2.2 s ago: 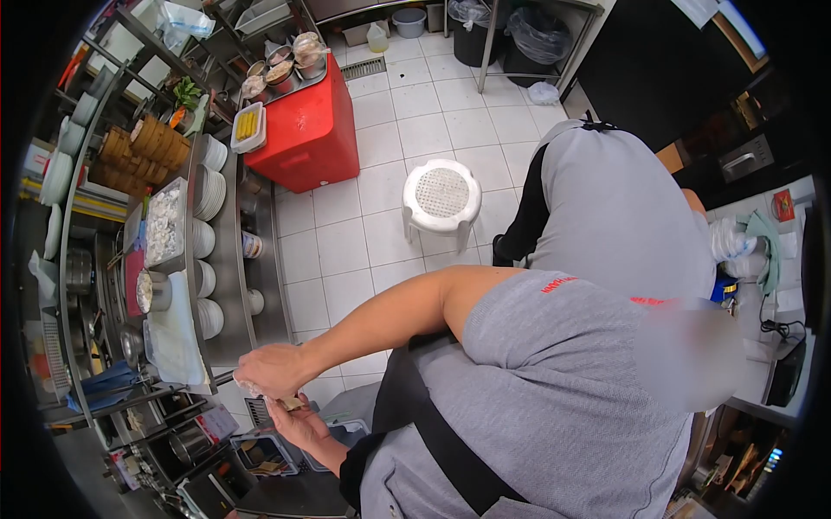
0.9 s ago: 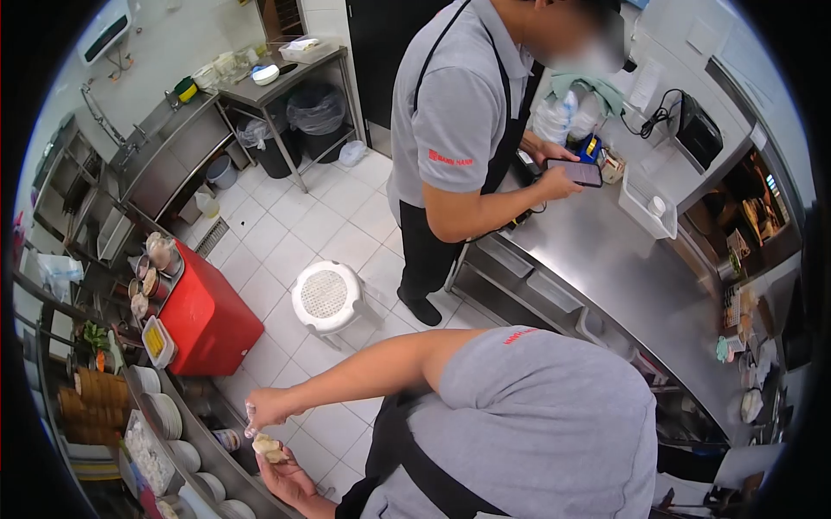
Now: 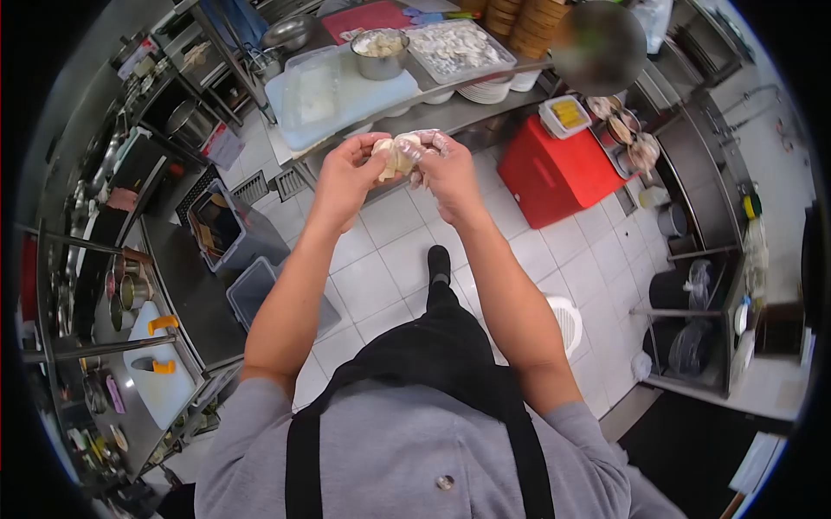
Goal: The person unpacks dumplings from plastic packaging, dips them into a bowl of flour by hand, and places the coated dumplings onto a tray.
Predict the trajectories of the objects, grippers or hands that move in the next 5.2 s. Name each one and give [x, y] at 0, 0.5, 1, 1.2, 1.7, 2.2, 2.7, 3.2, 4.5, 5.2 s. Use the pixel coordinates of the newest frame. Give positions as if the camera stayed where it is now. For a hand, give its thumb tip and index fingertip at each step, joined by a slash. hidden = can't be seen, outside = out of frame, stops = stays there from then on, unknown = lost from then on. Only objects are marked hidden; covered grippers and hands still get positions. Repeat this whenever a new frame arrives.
clump of pale raw dumplings: [395, 156] [389, 61] [372, 45] [372, 45] hidden hidden hidden hidden hidden hidden
left hand: [387, 149]/[390, 138] [384, 49]/[379, 51] [355, 50]/[352, 55] [367, 55]/[371, 64] [365, 56]/[371, 61] stops
right hand: [406, 143]/[405, 139] [415, 30]/[407, 32] [372, 23]/[376, 24] [365, 46]/[366, 39] [379, 61]/[362, 50] [377, 53]/[361, 44] [379, 56]/[361, 47] [382, 52]/[361, 41] [380, 50]/[360, 43] [374, 55]/[358, 46]

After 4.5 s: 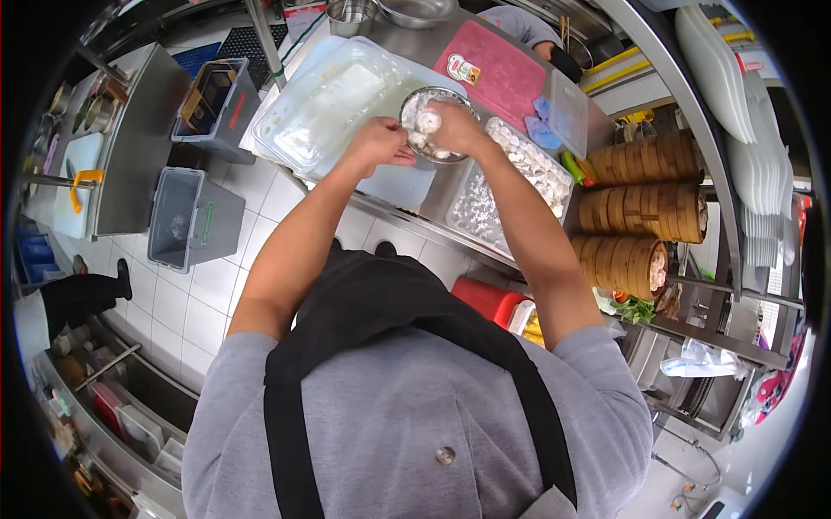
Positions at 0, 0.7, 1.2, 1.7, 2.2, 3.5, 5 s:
handful of floured dumplings: hidden [421, 119] [507, 116] [537, 177] hidden hidden hidden
right hand: [434, 133]/[430, 101] [421, 132]/[426, 100] [496, 130]/[497, 109] [533, 179]/[538, 161] [483, 176]/[493, 152] [486, 217]/[490, 200] [450, 116]/[445, 99]

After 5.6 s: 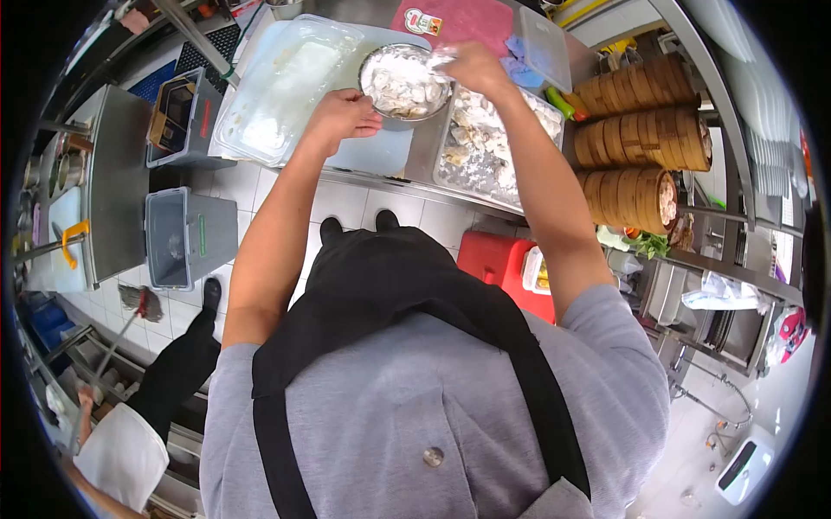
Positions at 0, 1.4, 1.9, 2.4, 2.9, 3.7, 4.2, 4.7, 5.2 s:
handful of floured dumplings: hidden hidden hidden [382, 94] [414, 49] [534, 112] hidden hidden hidden
right hand: [441, 69]/[433, 54] [430, 87]/[430, 60] [393, 101]/[395, 63] [392, 106]/[378, 67] [408, 63]/[416, 34] [530, 115]/[531, 97] [394, 105]/[395, 80] [398, 94]/[398, 71] [504, 107]/[505, 87]

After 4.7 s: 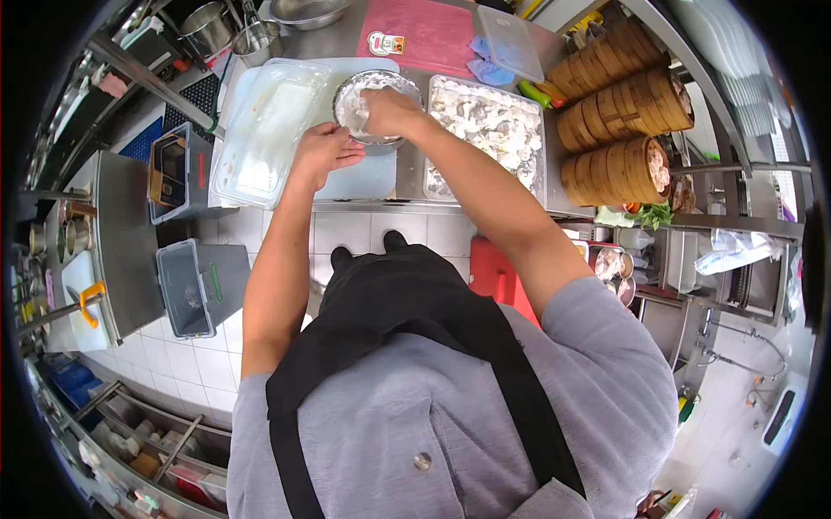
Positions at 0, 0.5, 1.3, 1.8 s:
right hand: [373, 120]/[369, 98] [478, 110]/[475, 91] [362, 129]/[355, 115] [380, 119]/[377, 116]

